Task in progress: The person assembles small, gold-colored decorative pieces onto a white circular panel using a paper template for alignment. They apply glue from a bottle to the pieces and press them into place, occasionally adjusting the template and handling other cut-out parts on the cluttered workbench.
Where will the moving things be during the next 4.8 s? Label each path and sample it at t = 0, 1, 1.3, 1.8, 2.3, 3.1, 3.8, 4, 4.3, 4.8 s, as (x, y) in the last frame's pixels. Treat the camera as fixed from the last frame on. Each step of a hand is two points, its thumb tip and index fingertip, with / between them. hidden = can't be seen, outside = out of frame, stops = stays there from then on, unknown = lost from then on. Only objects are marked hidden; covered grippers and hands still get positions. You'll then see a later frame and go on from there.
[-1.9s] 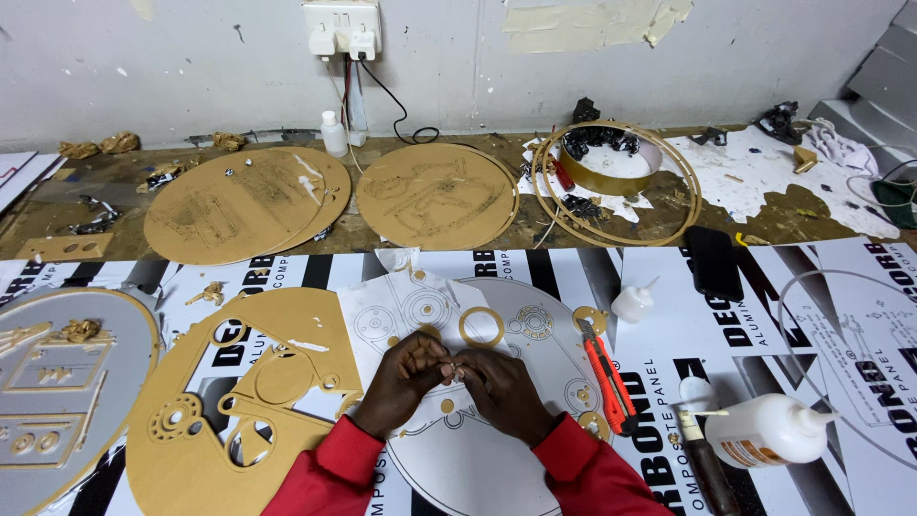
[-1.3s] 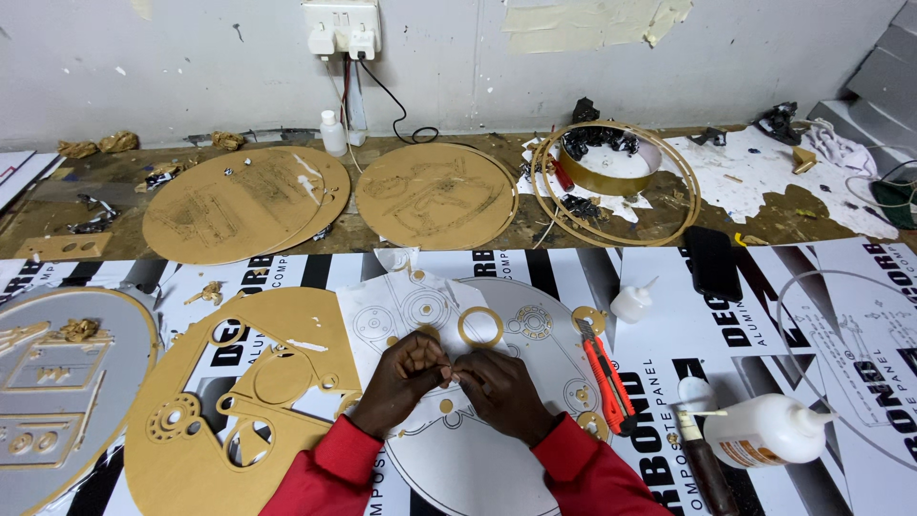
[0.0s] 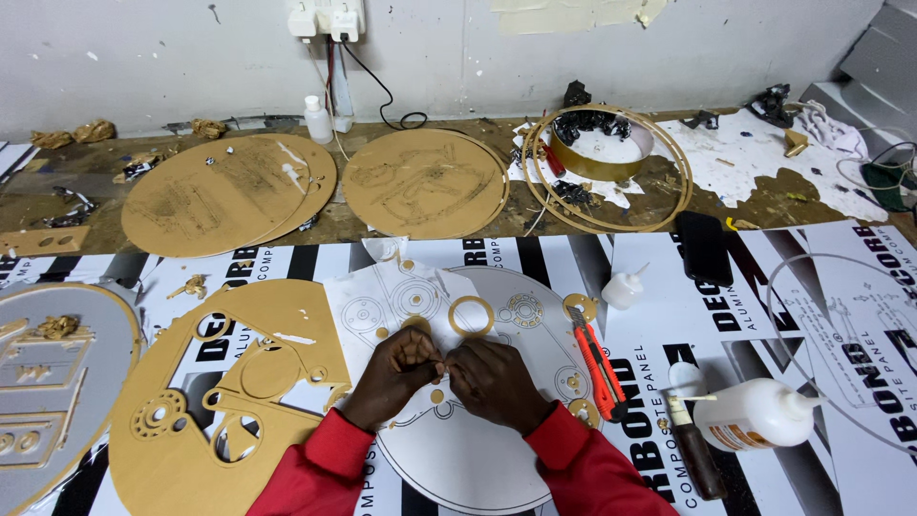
small white glue bottle: (622, 290) (622, 290) (622, 290) (622, 290) (608, 277) (576, 292) (567, 293) stops
left hand: (444, 367)/(435, 360) (441, 360)/(438, 351) (440, 360)/(439, 351) (443, 362)/(436, 356) (460, 357)/(454, 351) (459, 346)/(454, 345) stops
right hand: (454, 366)/(454, 366) (479, 338)/(478, 345) (507, 311)/(509, 310) (662, 276)/(677, 275) (603, 277)/(620, 257) (573, 288)/(578, 293) (563, 291)/(571, 297) stops

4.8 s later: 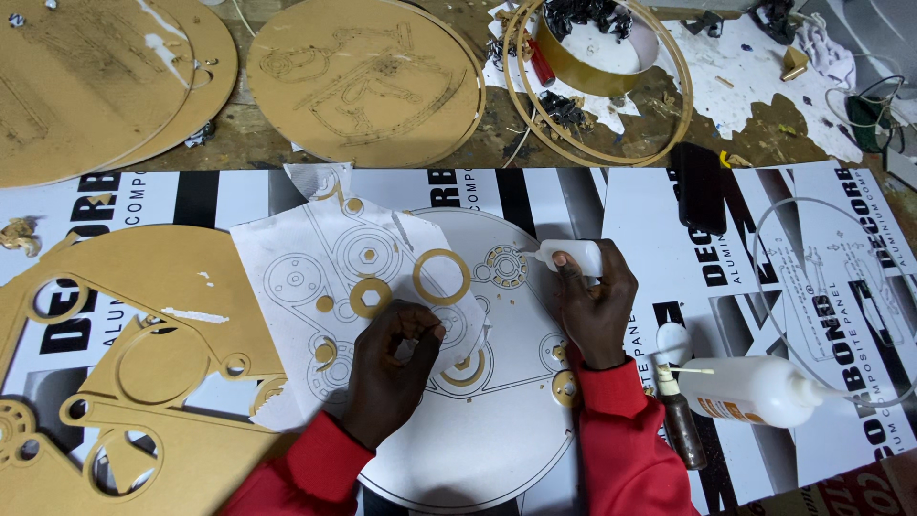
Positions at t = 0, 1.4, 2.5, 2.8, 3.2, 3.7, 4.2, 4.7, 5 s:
small white glue bottle: (570, 257) (595, 249) (631, 248) stops
left hand: (438, 328)/(434, 324) (439, 328)/(435, 326) (435, 332)/(443, 323) (439, 331)/(446, 321) (444, 331)/(450, 320) (445, 334)/(451, 326) (456, 341)/(459, 342) stops
right hand: (561, 252)/(568, 256) (593, 242)/(589, 244) (641, 259)/(710, 228) (490, 327)/(488, 326) (457, 339)/(457, 337) (458, 338)/(458, 340) (470, 345)/(457, 345) stops

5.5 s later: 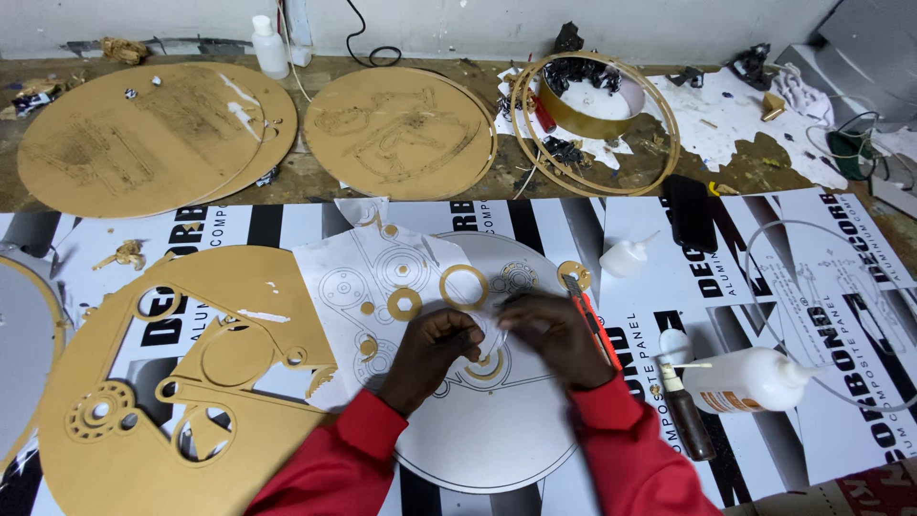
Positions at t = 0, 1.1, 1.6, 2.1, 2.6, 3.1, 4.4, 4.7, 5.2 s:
right hand: (505, 325)/(498, 323) (530, 264)/(522, 264) (529, 261)/(518, 259) (532, 263)/(525, 261) (530, 266)/(524, 262) (530, 265)/(526, 260) (542, 270)/(530, 265) (542, 275)/(532, 271) (542, 280)/(531, 273)

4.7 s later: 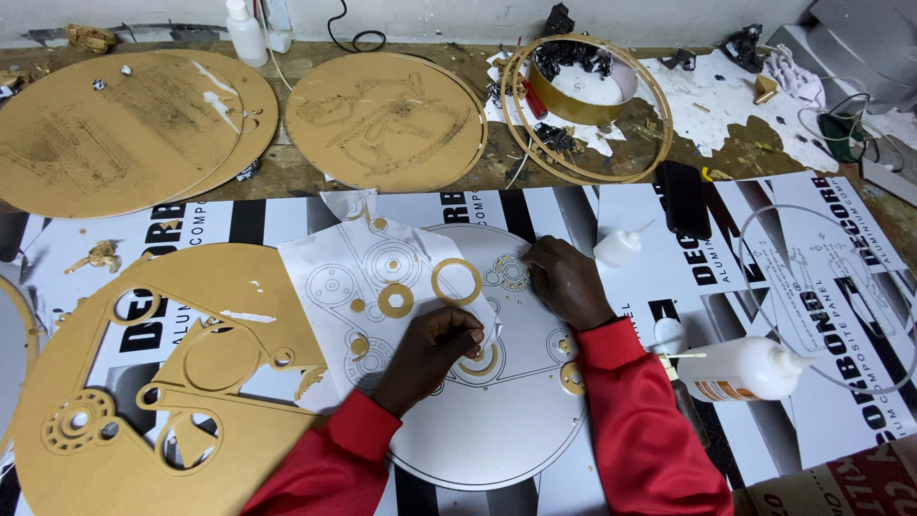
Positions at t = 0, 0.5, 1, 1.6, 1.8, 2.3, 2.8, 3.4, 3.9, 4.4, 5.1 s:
paper template with gold rings: (383, 292) (383, 292) (383, 292) (383, 292) (383, 292) (408, 306) (400, 304) (400, 319) (341, 350) (269, 302) (276, 317)
left hand: (479, 333)/(481, 331) (478, 334)/(480, 330) (476, 336)/(483, 333) (431, 309)/(456, 314) (402, 296)/(437, 297) (320, 280)/(356, 272) (255, 274)/(284, 263) (300, 420)/(275, 405) (360, 416)/(333, 368) (271, 394)/(220, 349) (249, 385)/(263, 351)
right hand: (535, 270)/(525, 265) (535, 274)/(524, 268) (534, 269)/(524, 261) (480, 360)/(463, 346) (480, 359)/(467, 356) (491, 357)/(478, 348) (490, 356)/(481, 344) (482, 385)/(480, 381) (398, 510)/(379, 507) (528, 382)/(523, 376) (526, 386)/(519, 379)

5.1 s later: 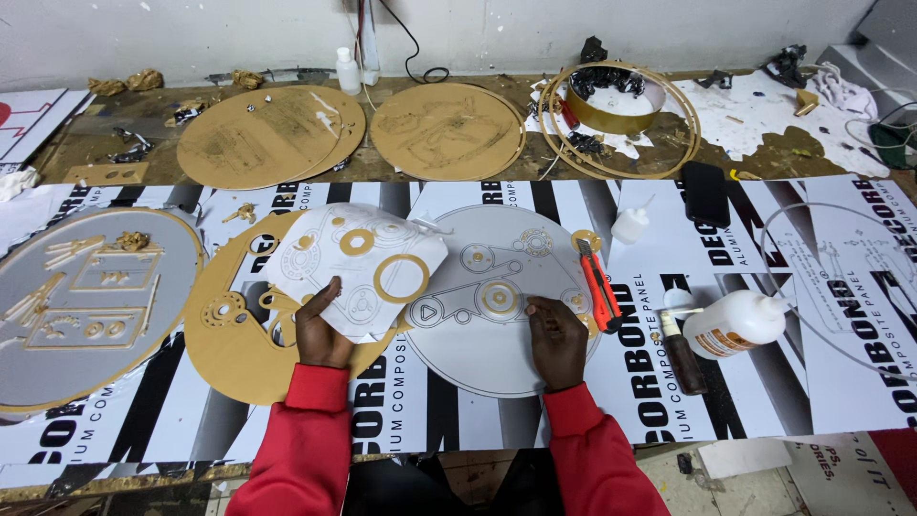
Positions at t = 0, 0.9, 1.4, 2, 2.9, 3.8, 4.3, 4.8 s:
paper template with gold rings: (354, 261) (372, 267) (379, 265) (412, 277) (358, 279) (349, 277) (352, 277) (359, 281)
left hand: (335, 284)/(345, 267) (374, 289)/(355, 262) (378, 290)/(359, 263) (393, 303)/(382, 270) (324, 285)/(318, 270) (261, 269)/(276, 239) (270, 270)/(305, 242) (282, 267)/(325, 243)
right hand: (534, 307)/(528, 301) (526, 312)/(519, 305) (526, 311)/(517, 304) (523, 300)/(502, 288) (428, 365)/(431, 317) (409, 343)/(417, 300) (420, 333)/(420, 304) (442, 322)/(436, 309)

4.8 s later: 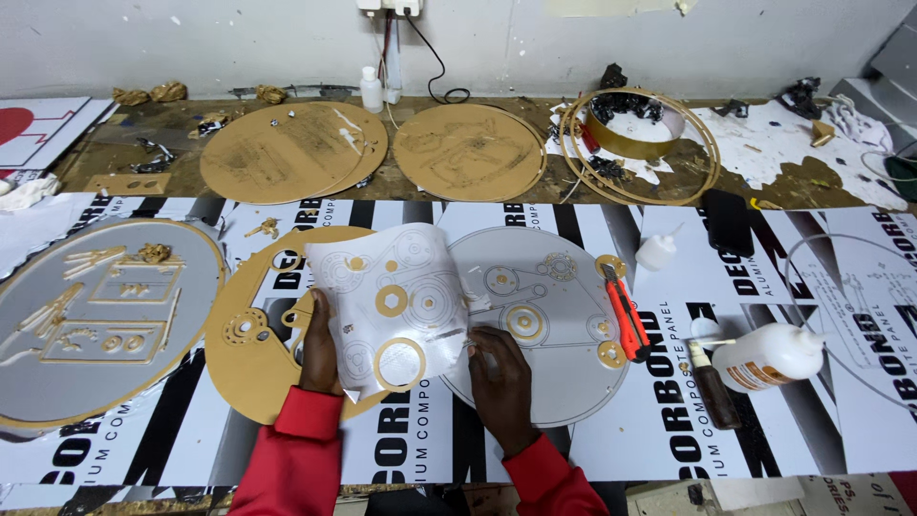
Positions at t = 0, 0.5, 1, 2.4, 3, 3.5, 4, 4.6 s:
paper template with gold rings: (390, 305) (395, 306) (405, 307) (437, 314) (437, 317) (439, 315) (429, 304) (446, 295)
left hand: (315, 290)/(356, 265) (322, 294)/(356, 270) (329, 299)/(361, 275) (347, 300)/(367, 280) (353, 299)/(375, 279) (362, 301)/(393, 287) (360, 306)/(381, 291) (360, 301)/(393, 291)
right hand: (474, 350)/(468, 337) (471, 345)/(477, 323) (496, 332)/(512, 303) (507, 319)/(527, 346) (509, 318)/(524, 345) (495, 322)/(520, 343) (469, 318)/(468, 306) (478, 304)/(491, 284)

